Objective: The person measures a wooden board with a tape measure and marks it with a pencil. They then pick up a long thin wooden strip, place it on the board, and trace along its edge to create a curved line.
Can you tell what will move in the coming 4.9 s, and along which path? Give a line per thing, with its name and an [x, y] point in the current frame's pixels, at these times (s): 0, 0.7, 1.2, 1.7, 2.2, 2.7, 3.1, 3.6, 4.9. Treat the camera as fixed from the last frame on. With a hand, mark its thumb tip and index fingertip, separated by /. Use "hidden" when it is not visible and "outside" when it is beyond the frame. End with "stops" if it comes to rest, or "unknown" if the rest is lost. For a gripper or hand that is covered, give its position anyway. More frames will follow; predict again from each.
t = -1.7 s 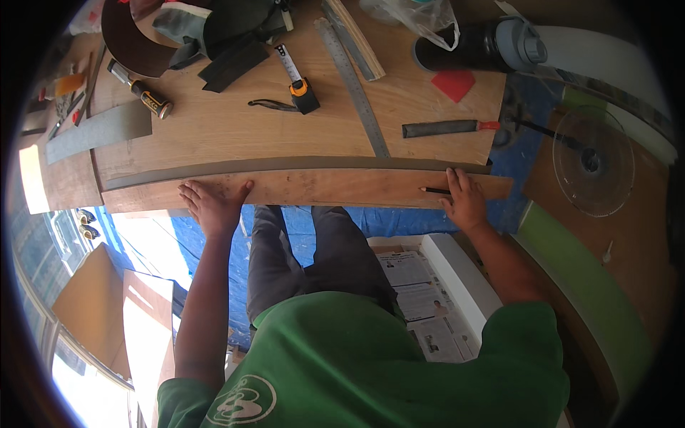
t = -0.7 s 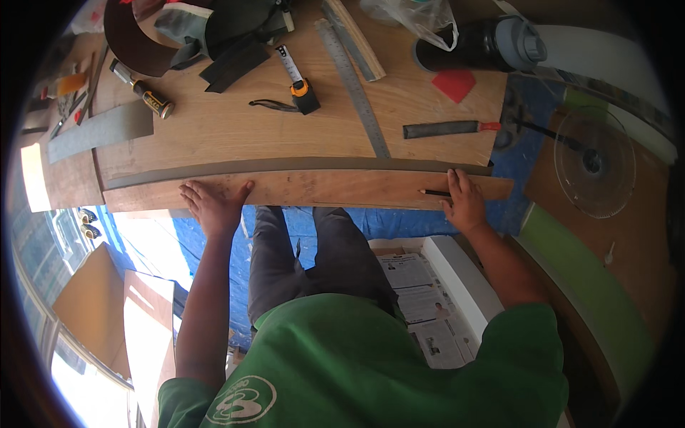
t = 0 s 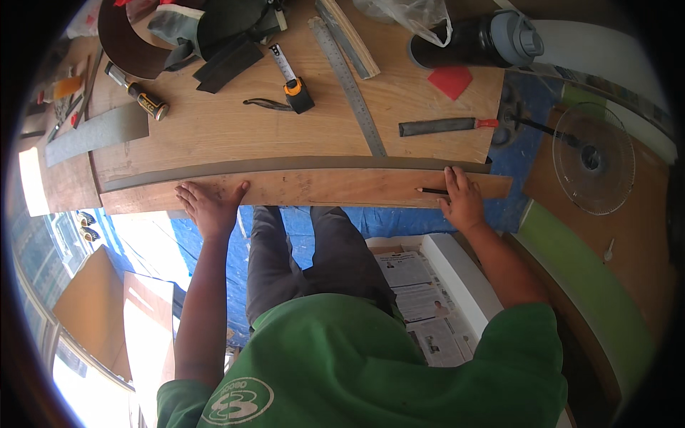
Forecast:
black pencil: [433, 190] [435, 190] [434, 191] [435, 190] [441, 187] [330, 163] [142, 175] [149, 174] [156, 180]
long thin wooden strip: [314, 186] [314, 186] [313, 187] [313, 187] [293, 186] [256, 180] [234, 184] [209, 196] [178, 196]
right hand: [442, 201]/[447, 168] [442, 201]/[446, 169] [443, 200]/[447, 168] [443, 200]/[447, 169] [447, 199]/[452, 165] [342, 183]/[340, 163] [158, 176]/[150, 165] [160, 184]/[158, 171] [164, 186]/[162, 177]

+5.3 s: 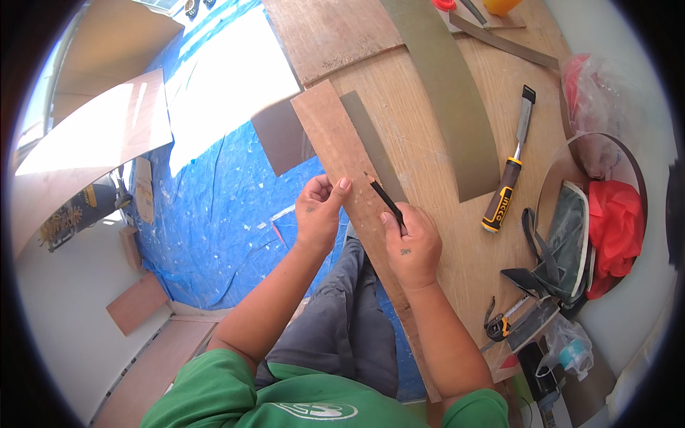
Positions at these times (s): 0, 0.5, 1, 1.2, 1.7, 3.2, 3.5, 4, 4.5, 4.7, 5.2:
black pencil: [385, 198] [387, 201] [384, 201] [385, 201] [386, 197] [436, 415] [419, 395] [433, 368] [404, 161] [370, 122] [357, 110]
long thin wooden strip: [383, 250] [382, 249] [381, 250] [381, 250] [379, 259] [384, 292] [386, 289] [387, 284] [404, 286] stops
left hand: [346, 179]/[342, 178] [347, 179]/[343, 178] [345, 179]/[343, 178] [346, 180]/[341, 175] [381, 236]/[348, 164] [353, 190]/[321, 115] [353, 180]/[319, 115] [360, 200]/[325, 123] [384, 234]/[342, 149] [387, 237]/[345, 153] [387, 237]/[345, 155]
right hand: [385, 218]/[394, 209] [386, 219]/[393, 210] [386, 218]/[393, 210] [386, 217]/[392, 209] [386, 214]/[393, 206] outside [419, 408]/[424, 406] [430, 379]/[436, 368] [417, 186]/[419, 174] [386, 142]/[388, 134] [370, 132]/[376, 125]

